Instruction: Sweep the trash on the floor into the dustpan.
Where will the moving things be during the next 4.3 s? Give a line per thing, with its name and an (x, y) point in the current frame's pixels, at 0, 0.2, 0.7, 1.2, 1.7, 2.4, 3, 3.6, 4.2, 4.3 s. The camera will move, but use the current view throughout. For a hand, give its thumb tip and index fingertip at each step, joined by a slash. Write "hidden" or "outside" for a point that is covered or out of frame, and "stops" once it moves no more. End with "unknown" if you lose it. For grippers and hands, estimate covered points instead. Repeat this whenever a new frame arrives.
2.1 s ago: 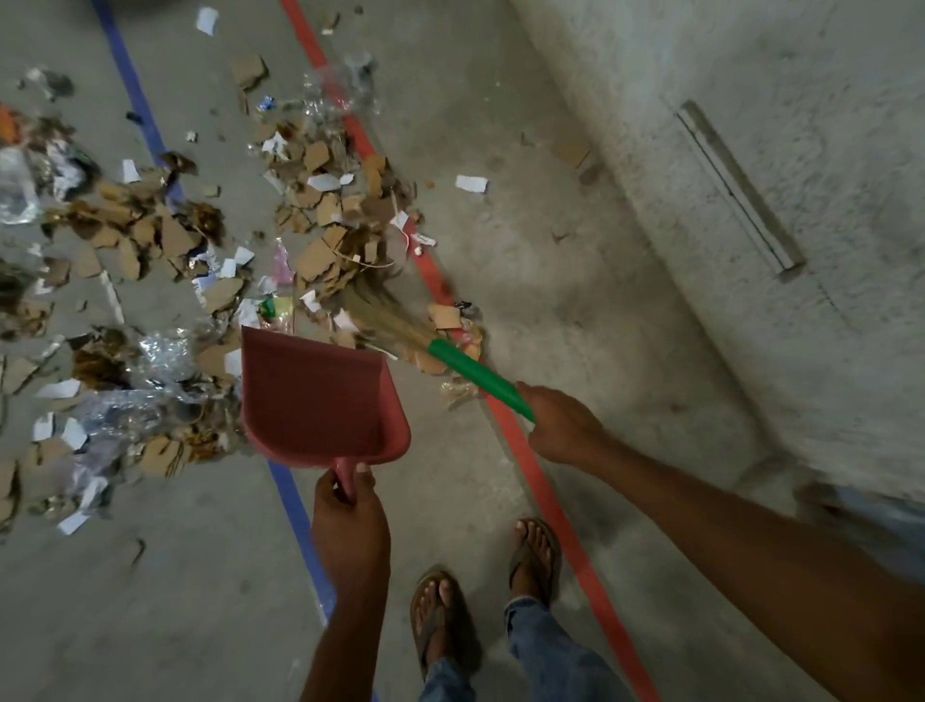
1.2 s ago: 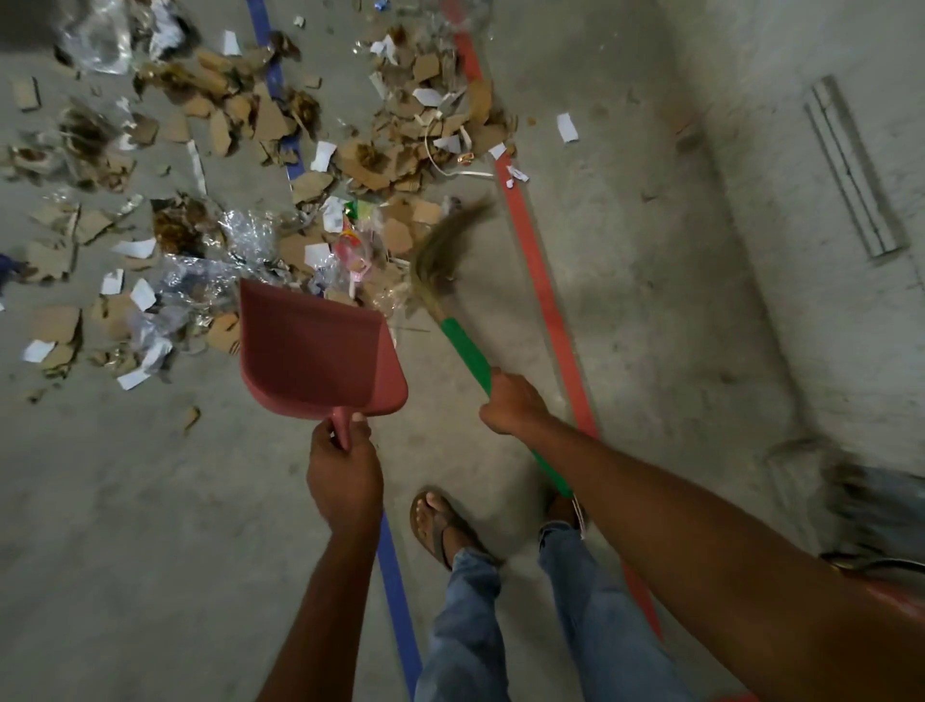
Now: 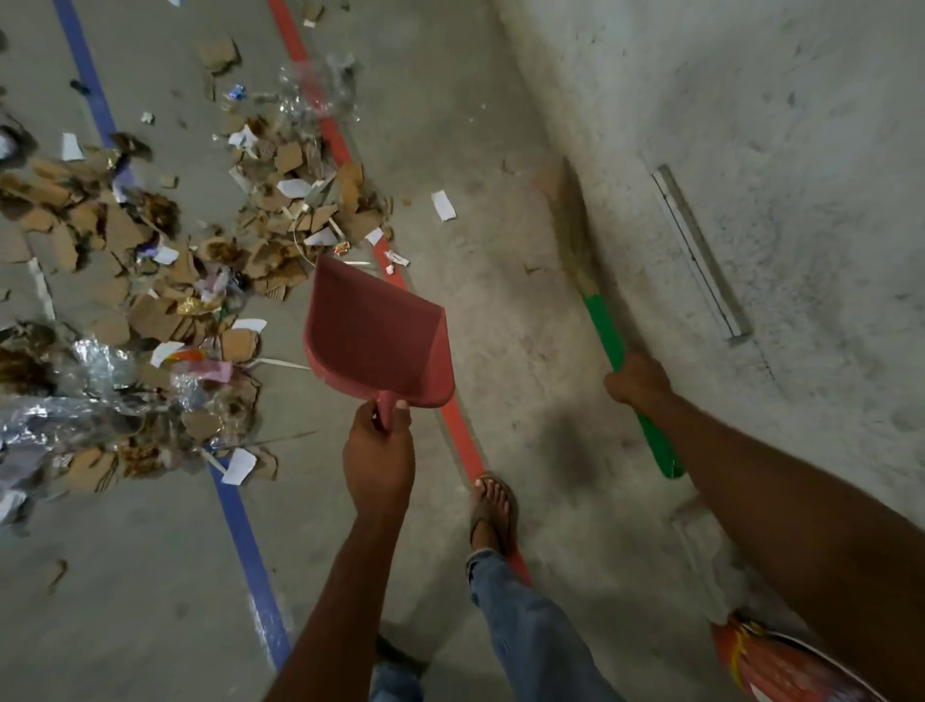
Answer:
red plastic dustpan: (379, 340) (381, 319) (349, 251) (340, 211) (356, 138) (295, 97) (241, 93) (138, 250) (58, 234) (98, 200)
grass broom with green handle: (596, 304) (558, 307) (548, 251) (520, 215) (510, 175) (488, 79) (359, 59) (249, 188) (235, 102) (298, 79)
pile of cardboard, paper and plastic scraps: (166, 297) (166, 297) (166, 297) (172, 222) (161, 263) (161, 263) (83, 72) (11, 206) outside (126, 320)
left hand: (396, 400)/(400, 416) (396, 383)/(400, 400) (370, 313)/(375, 331) (362, 260)/(369, 280) (385, 178)/(389, 206) (323, 124)/(331, 154) (285, 121)/(298, 142) (190, 271)/(216, 291) (128, 242)/(158, 265) (156, 218)/(185, 242)
right hand: (608, 379)/(628, 360) (577, 381)/(587, 359) (613, 379)/(623, 328) (601, 312)/(600, 269) (554, 235)/(556, 222) (518, 129)/(522, 128) (471, 107)/(441, 89) (304, 227)/(312, 232) (392, 138)/(359, 110) (441, 127)/(410, 90)

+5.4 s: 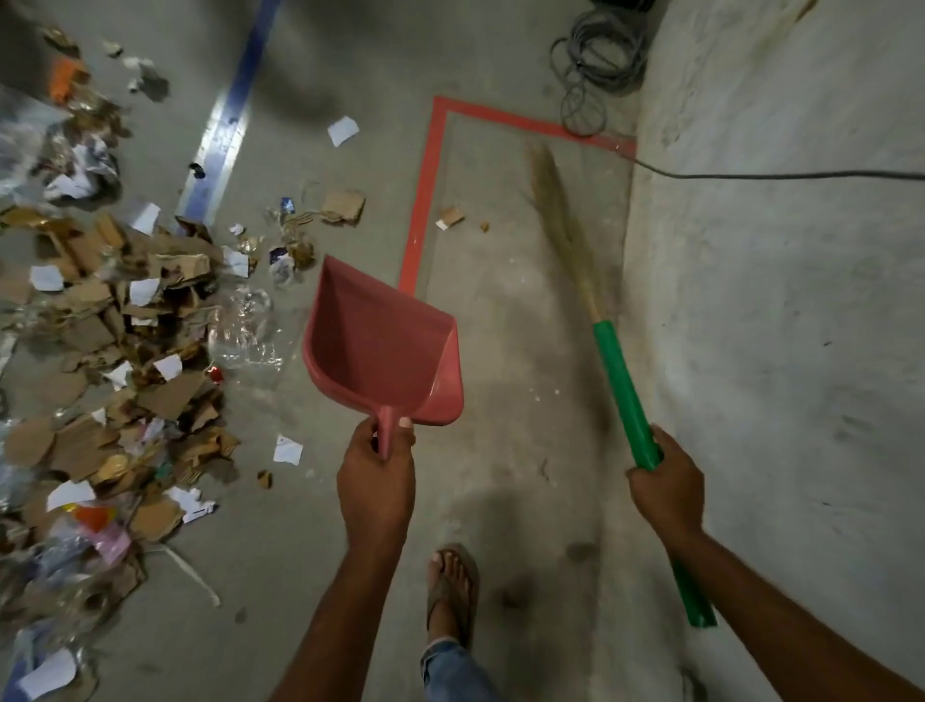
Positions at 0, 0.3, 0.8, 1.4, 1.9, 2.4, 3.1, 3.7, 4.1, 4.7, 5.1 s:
red plastic dustpan: (383, 349) (429, 297) (401, 290) (272, 371) (104, 418) (158, 308) (34, 374) outside outside outside outside
grass broom with green handle: (604, 330) (596, 299) (504, 277) (375, 276) (327, 318) (351, 153) (227, 258) (9, 391) outside outside outside
pile of cardboard, paper and plastic scraps: (108, 369) (108, 369) (108, 369) (72, 363) (31, 371) (31, 371) (31, 371) outside outside outside outside
left hand: (403, 413)/(408, 426) (444, 350)/(444, 361) (414, 340)/(411, 348) (295, 433)/(301, 443) (144, 506)/(157, 511) (195, 364)/(205, 374) (94, 427)/(110, 437) outside outside outside outside
right hand: (635, 467)/(647, 427) (607, 357)/(615, 350) (559, 389)/(555, 364) (450, 340)/(440, 326) (417, 460)/(437, 411) (393, 230)/(401, 217) (351, 382)/(353, 355) (99, 485)/(116, 463) (12, 643)/(15, 600) outside/(26, 661) outside

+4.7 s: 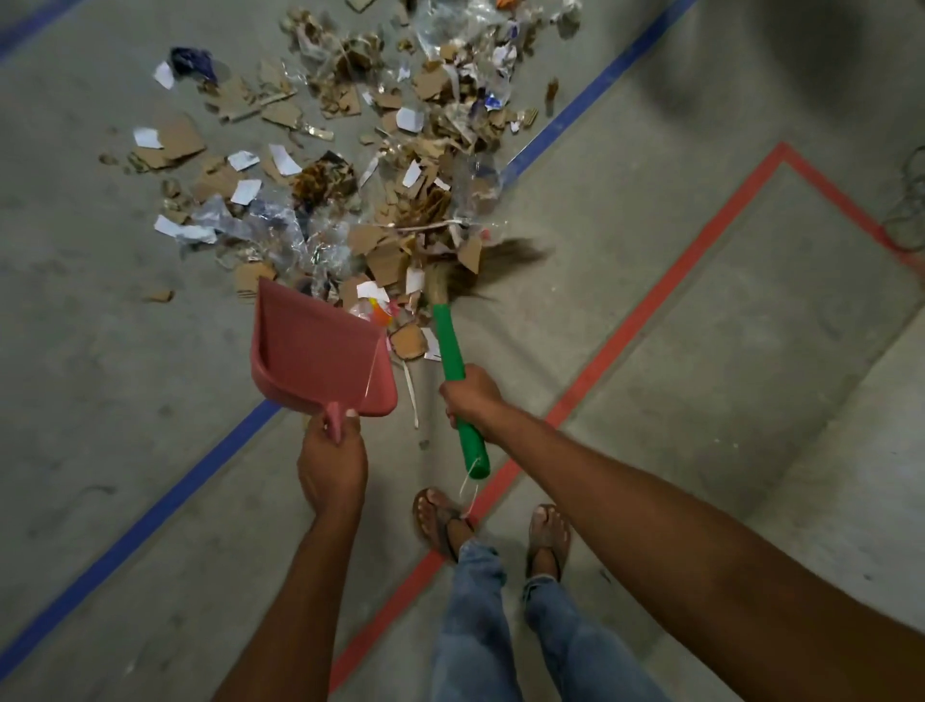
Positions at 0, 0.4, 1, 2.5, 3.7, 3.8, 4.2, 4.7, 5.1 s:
red plastic dustpan: (322, 356) (319, 334) (359, 437) (334, 534) (237, 530) (216, 516) (149, 476) (101, 459) (51, 358)
grass broom with green handle: (441, 311) (497, 197) (477, 385) (509, 416) (404, 368) (404, 340) (328, 401) (330, 315) (270, 281)
pile of cardboard, paper and plastic scraps: (361, 181) (371, 166) (380, 186) (380, 186) (355, 182) (349, 184) (308, 190) (296, 160) (232, 140)
left hand: (346, 409)/(344, 416) (352, 392)/(356, 399) (422, 486)/(410, 488) (376, 570)/(373, 569) (288, 573)/(288, 568) (274, 562)/(274, 556) (208, 521)/(209, 515) (151, 498)/(157, 498) (104, 410)/(114, 411)
right hand: (449, 392)/(452, 384) (525, 362)/(528, 341) (611, 452)/(622, 435) (576, 451)/(589, 441) (446, 424)/(466, 424) (445, 408)/(465, 417) (412, 477)/(437, 485) (363, 382)/(388, 392) (334, 384)/(355, 404)

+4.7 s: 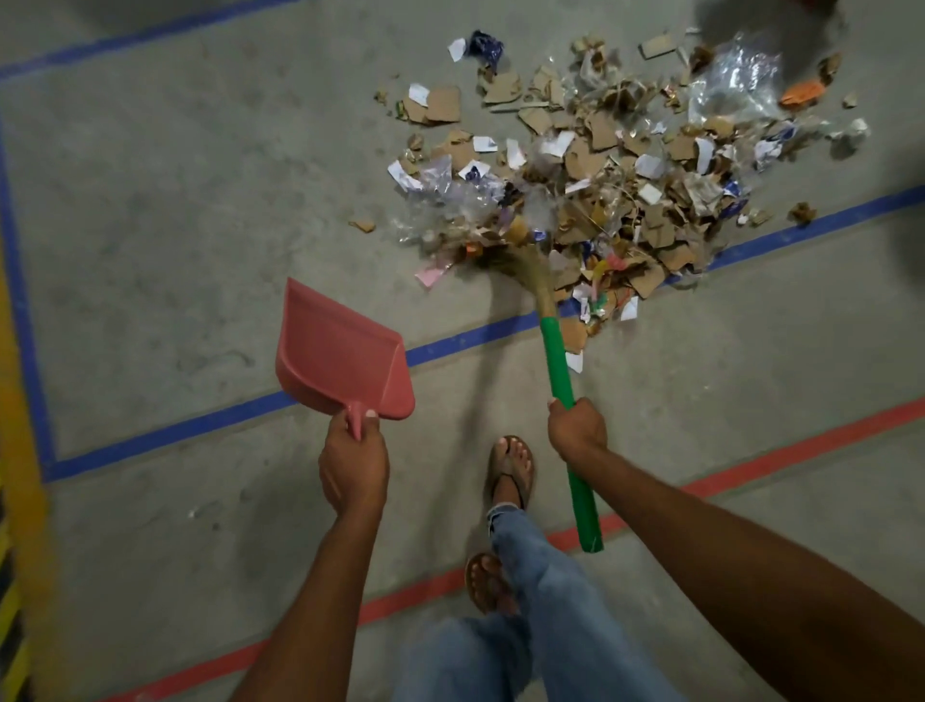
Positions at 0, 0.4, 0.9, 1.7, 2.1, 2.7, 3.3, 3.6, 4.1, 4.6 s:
red plastic dustpan: (343, 358) (364, 263) (256, 272) (154, 365) (5, 400) outside (44, 421) (112, 326) (159, 187) (207, 57)
grass broom with green handle: (551, 326) (545, 280) (427, 369) (357, 320) (216, 496) (206, 431) (256, 340) (276, 303) (356, 229) (383, 159)
pile of cardboard, paper and plastic scraps: (593, 181) (597, 154) (516, 142) (331, 165) (67, 265) (67, 265) (67, 265) (67, 265) outside (522, 71)
left hand: (365, 410)/(361, 410) (380, 324)/(378, 326) (271, 342)/(273, 341) (181, 417)/(178, 415) (64, 460)/(61, 460) (15, 618)/(21, 627) (83, 462)/(86, 464) (137, 377)/(142, 376) (168, 246)/(178, 253) (208, 112)/(215, 124)
right hand: (552, 399)/(564, 418) (556, 395)/(564, 422) (454, 504)/(471, 531) (362, 410)/(375, 436) (295, 552)/(320, 547) (260, 477)/(286, 483) (276, 396)/(299, 410) (305, 369)/(328, 386) (375, 333)/(388, 362) (379, 204)/(382, 231)

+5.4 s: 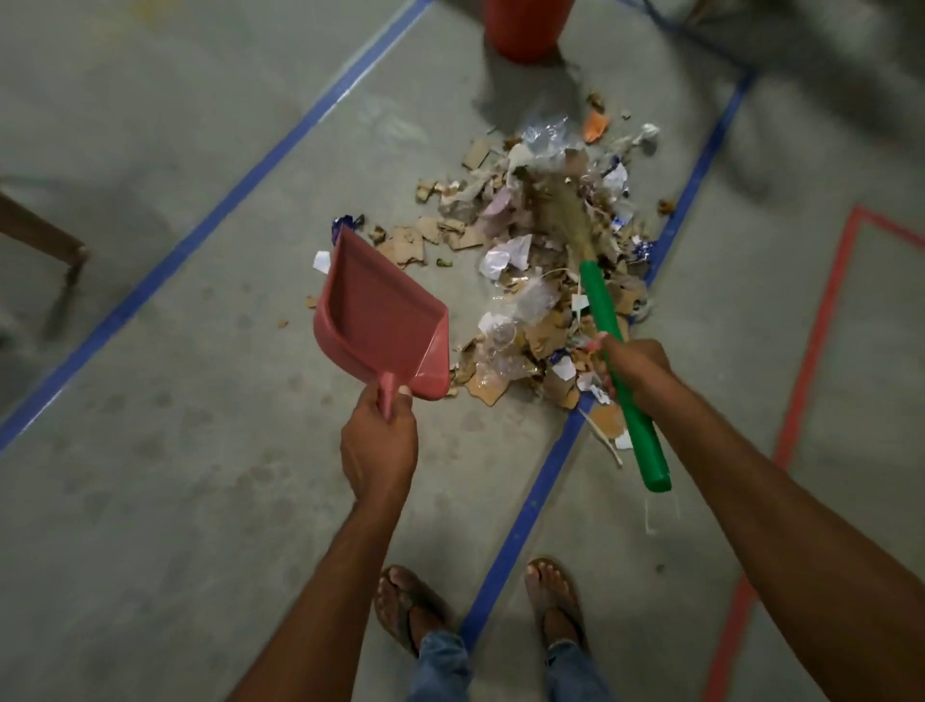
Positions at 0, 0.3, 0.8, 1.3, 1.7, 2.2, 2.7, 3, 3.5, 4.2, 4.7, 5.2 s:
red plastic dustpan: (382, 321) (372, 332) (201, 430) (204, 385) (232, 300) (330, 217) (289, 202) (280, 197) (258, 253) (348, 324) (386, 328) (477, 285)
grass broom with green handle: (590, 271) (555, 321) (308, 417) (373, 342) (379, 309) (505, 233) (365, 240) (435, 222) (389, 396) (454, 446) (571, 329) (606, 385)
pile of cardboard, paper and plastic scraps: (549, 268) (542, 263) (542, 263) (507, 251) (527, 224) (533, 189) (534, 185) (530, 215) (554, 255) (554, 255) (564, 242) (580, 230)
left hand: (393, 385)/(392, 385) (385, 399)/(387, 402) (240, 488)/(228, 486) (232, 450)/(230, 451) (251, 363)/(251, 369) (344, 262)/(341, 269) (291, 263)/(292, 269) (271, 252)/(273, 263) (245, 311)/(246, 321) (334, 387)/(329, 393) (360, 383)/(354, 394) (444, 345)/(436, 352)
right hand: (600, 340)/(602, 366) (588, 426)/(595, 452) (365, 480)/(392, 490) (389, 436)/(397, 463) (387, 364)/(399, 391) (505, 313)/(508, 336) (379, 314)/(395, 335) (414, 279)/(426, 299) (411, 481)/(426, 498) (487, 574)/(508, 580) (560, 406)/(573, 425) (568, 497)/(556, 534)

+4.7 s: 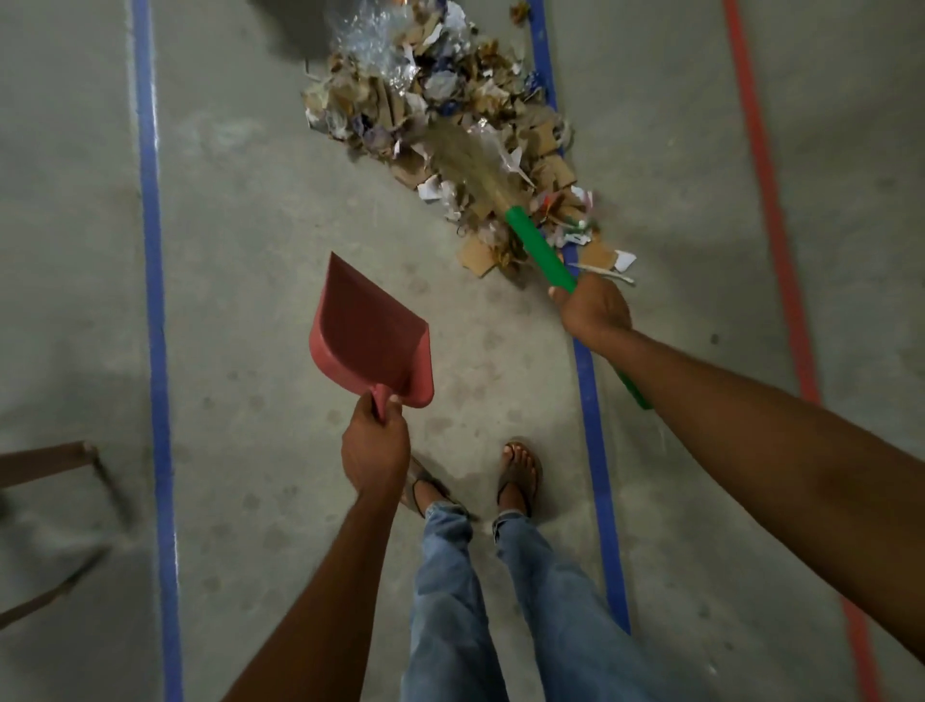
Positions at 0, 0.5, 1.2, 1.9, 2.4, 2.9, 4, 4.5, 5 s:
red plastic dustpan: (370, 337) (414, 248) (331, 193) (305, 142) (304, 211) (283, 142) (460, 130) (506, 31) outside
grass broom with green handle: (517, 217) (579, 248) (475, 222) (450, 156) (410, 272) (373, 77) (570, 158) (671, 69) outside
pile of cardboard, paper and plastic scraps: (455, 130) (461, 115) (442, 101) (421, 65) (428, 82) (423, 81) (443, 73) (445, 48) (445, 48)
left hand: (386, 396)/(388, 406) (426, 319)/(424, 328) (327, 248)/(329, 265) (312, 209)/(315, 223) (301, 265)/(303, 279) (287, 203)/(295, 218) (469, 189)/(472, 210) (532, 83)/(522, 106) outside/(558, 18)
right hand: (553, 289)/(575, 294) (609, 361)/(618, 393) (462, 288)/(476, 289) (450, 285)/(458, 276) (397, 348)/(407, 348) (382, 189)/(389, 186) (613, 248)/(610, 230) (771, 194)/(781, 141) (778, 47)/(772, 32)

